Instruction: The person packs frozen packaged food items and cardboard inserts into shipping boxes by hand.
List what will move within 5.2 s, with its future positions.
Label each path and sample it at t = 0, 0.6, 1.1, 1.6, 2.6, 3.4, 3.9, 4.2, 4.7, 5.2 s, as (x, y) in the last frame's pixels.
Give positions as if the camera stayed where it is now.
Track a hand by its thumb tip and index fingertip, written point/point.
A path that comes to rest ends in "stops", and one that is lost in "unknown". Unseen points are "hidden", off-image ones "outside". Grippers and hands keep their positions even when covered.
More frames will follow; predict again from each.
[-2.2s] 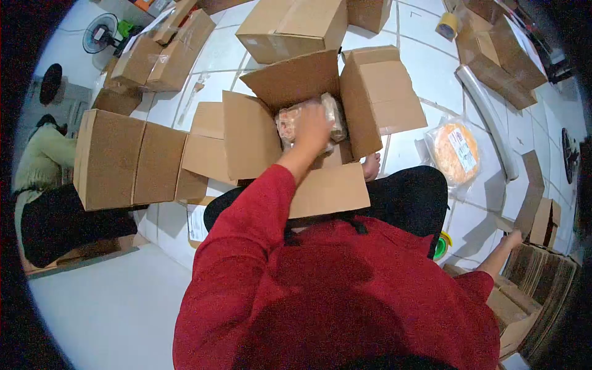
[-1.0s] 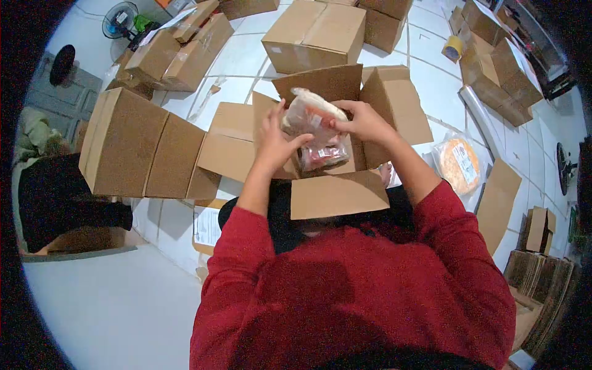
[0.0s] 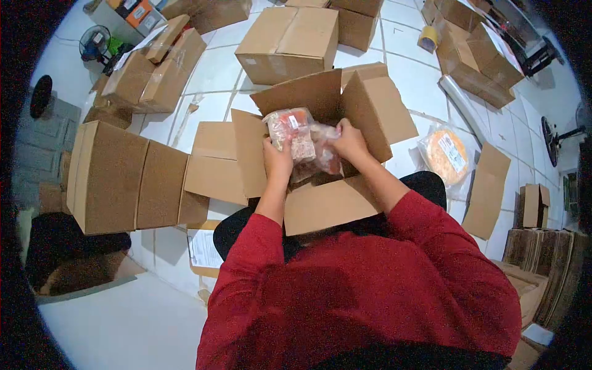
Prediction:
wide cardboard sheet with folded edge: (388, 100) (388, 100) (388, 100) (388, 100) (413, 86) (314, 142) (304, 119) (308, 127) (306, 128) (317, 117)
frozen food pack with red label: (290, 133) (304, 142) (308, 139) (306, 140) stops
frozen food pack with red label: (324, 139) (327, 127) (333, 125) (334, 134) stops
left hand: (290, 137)/(272, 136) (313, 174)/(289, 140) (305, 141)/(281, 133) (301, 145)/(282, 141) (310, 132)/(294, 109) (245, 143)/(262, 122) (255, 116)/(240, 118) (268, 126)/(254, 122) (267, 121)/(259, 118) (295, 174)/(294, 139)
right hand: (324, 143)/(338, 132) (323, 138)/(332, 123) (326, 142)/(336, 136) (376, 120)/(366, 124) (444, 98)/(440, 89) (426, 106)/(395, 66) (345, 93)/(340, 74) (335, 109)/(336, 98) (338, 99)/(336, 99) (352, 89)/(352, 92)

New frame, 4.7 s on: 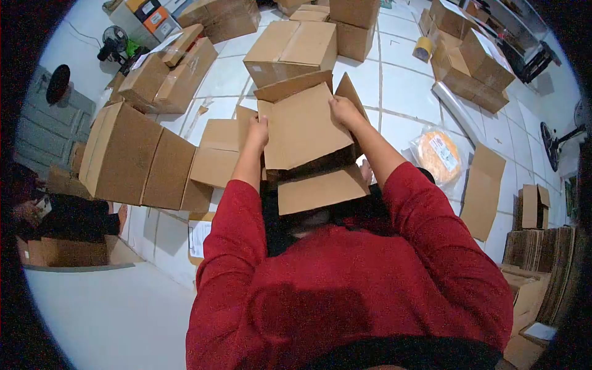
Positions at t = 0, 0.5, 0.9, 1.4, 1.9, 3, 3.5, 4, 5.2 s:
long creased cardboard sheet: (484, 191) (484, 191) (484, 191) (484, 191) (484, 191) (484, 191) (484, 191) (487, 189) (315, 91)
wide cardboard sheet with folded edge: (303, 128) (312, 116) (293, 104) (318, 102) (321, 106) (359, 67) (384, 79) stops
left hand: (267, 116)/(261, 115) (288, 159)/(288, 128) (265, 136)/(258, 124) (309, 146)/(305, 132) (297, 107)/(306, 82) (288, 107)/(291, 97) (283, 146)/(274, 133) (269, 161)/(260, 144) (214, 131)/(201, 116)
right hand: (330, 99)/(330, 100) (341, 89)/(343, 93) (319, 95)/(321, 84) (357, 102)/(356, 74) (385, 86)/(413, 40) (418, 79)/(403, 72) (445, 154)/(452, 148) (470, 208)/(476, 206) (424, 81)/(421, 63)

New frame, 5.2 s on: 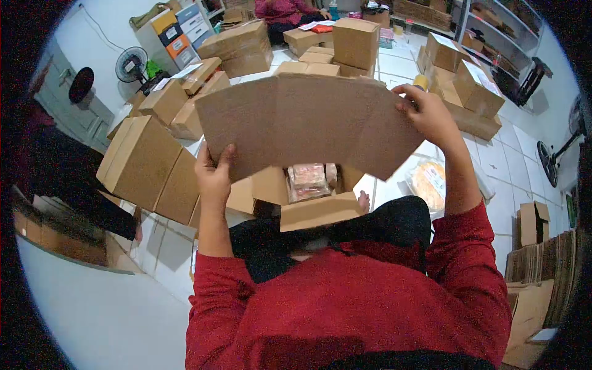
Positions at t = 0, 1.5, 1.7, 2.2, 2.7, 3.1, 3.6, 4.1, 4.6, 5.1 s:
long creased cardboard sheet: (313, 120) (305, 153) (307, 159) (308, 167) (312, 172) (311, 171) (309, 170) (310, 171) stops
left hand: (233, 147)/(224, 134) (280, 192)/(287, 164) (284, 193)/(291, 169) (305, 181)/(295, 163) (308, 178)/(295, 165) (308, 173)/(295, 162) (307, 174)/(295, 161) (307, 173)/(301, 161) (315, 202)/(318, 178) (308, 193)/(308, 168)
right hand: (401, 109)/(399, 95) (345, 177)/(334, 157) (343, 178)/(334, 157) (322, 171)/(320, 152) (311, 178)/(315, 159) (312, 171)/(317, 156) (309, 174)/(316, 158) unknown

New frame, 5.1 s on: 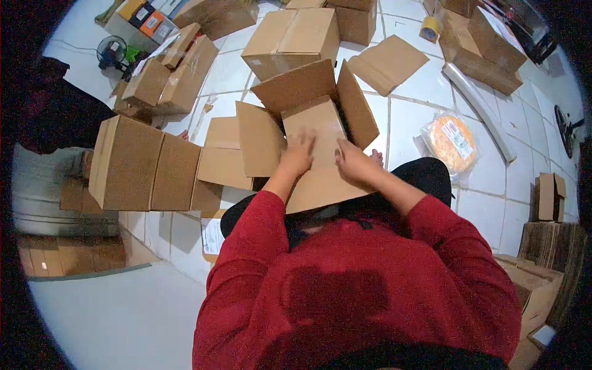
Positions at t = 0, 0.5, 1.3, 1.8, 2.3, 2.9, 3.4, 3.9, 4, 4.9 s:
long creased cardboard sheet: (315, 132) (313, 133) (309, 114) (227, 116) (182, 179) (187, 185) (226, 169) (308, 183) (302, 189) (288, 209)
left hand: (311, 159)/(309, 129) (310, 149)/(299, 132) (315, 158)/(299, 127) (217, 141)/(210, 137) (160, 223)/(160, 210) (168, 225)/(168, 215) (203, 215)/(207, 199) (229, 207)/(207, 187) (247, 191)/(223, 162) (224, 213)/(204, 167)
right hand: (335, 161)/(340, 143) (334, 139)/(344, 121) (305, 145)/(304, 122) (356, 101)/(356, 76) (312, 130)/(318, 125) (323, 132)/(334, 128) (309, 143)/(308, 127) (371, 148)/(362, 125) (363, 154)/(353, 127) (364, 154)/(349, 100)

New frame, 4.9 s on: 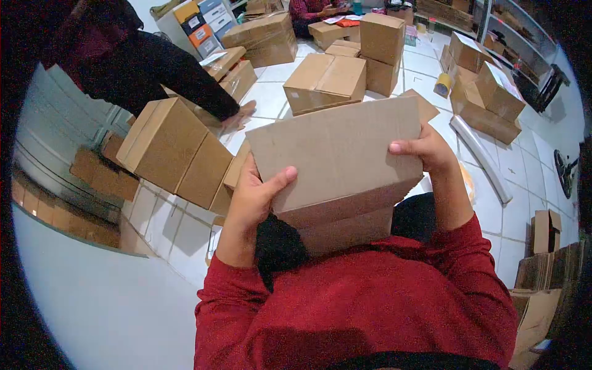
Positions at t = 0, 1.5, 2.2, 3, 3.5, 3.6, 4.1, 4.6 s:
long creased cardboard sheet: (338, 180) (327, 200) (312, 211) (319, 209) (323, 208) (323, 206) (312, 212) (314, 212)
left hand: (294, 170)/(279, 141) (317, 188)/(318, 179) (291, 184)/(297, 176) (306, 183)/(281, 151) (303, 173)/(291, 145) (296, 171)/(285, 145) (301, 182)/(295, 167) (300, 186)/(299, 178)
right hand: (393, 146)/(383, 118) (366, 167)/(343, 144) (327, 184)/(320, 172) (319, 173)/(320, 171) (326, 170)/(331, 170) (324, 175)/(328, 171) (320, 188)/(326, 181) (333, 192)/(336, 185)

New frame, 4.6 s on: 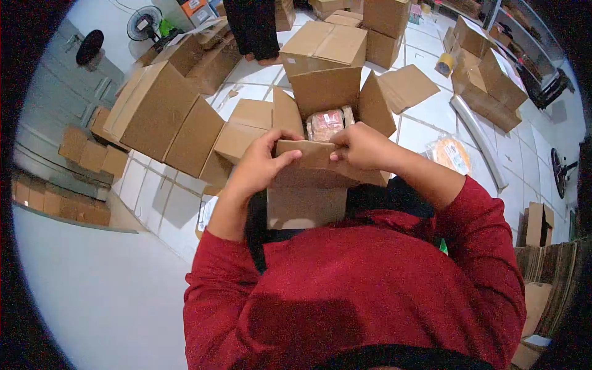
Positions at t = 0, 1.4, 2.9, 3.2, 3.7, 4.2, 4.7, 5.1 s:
long creased cardboard sheet: (313, 178) (336, 155) (325, 145) (330, 145) (333, 149) (334, 78) (315, 81) (332, 96)
left hand: (299, 148)/(297, 140) (306, 104)/(291, 106) (291, 104)/(279, 104) (302, 106)/(278, 107) (308, 125)/(283, 108) (227, 51)/(235, 32) (286, 77)/(285, 63) (278, 91)/(287, 89)
right hand: (333, 157)/(336, 150) (348, 123)/(347, 101) (353, 93)/(352, 80) (359, 91)/(360, 83) (352, 101)/(355, 91) (405, 20)/(404, 8) (320, 164)/(313, 109) (385, 69)/(379, 64)

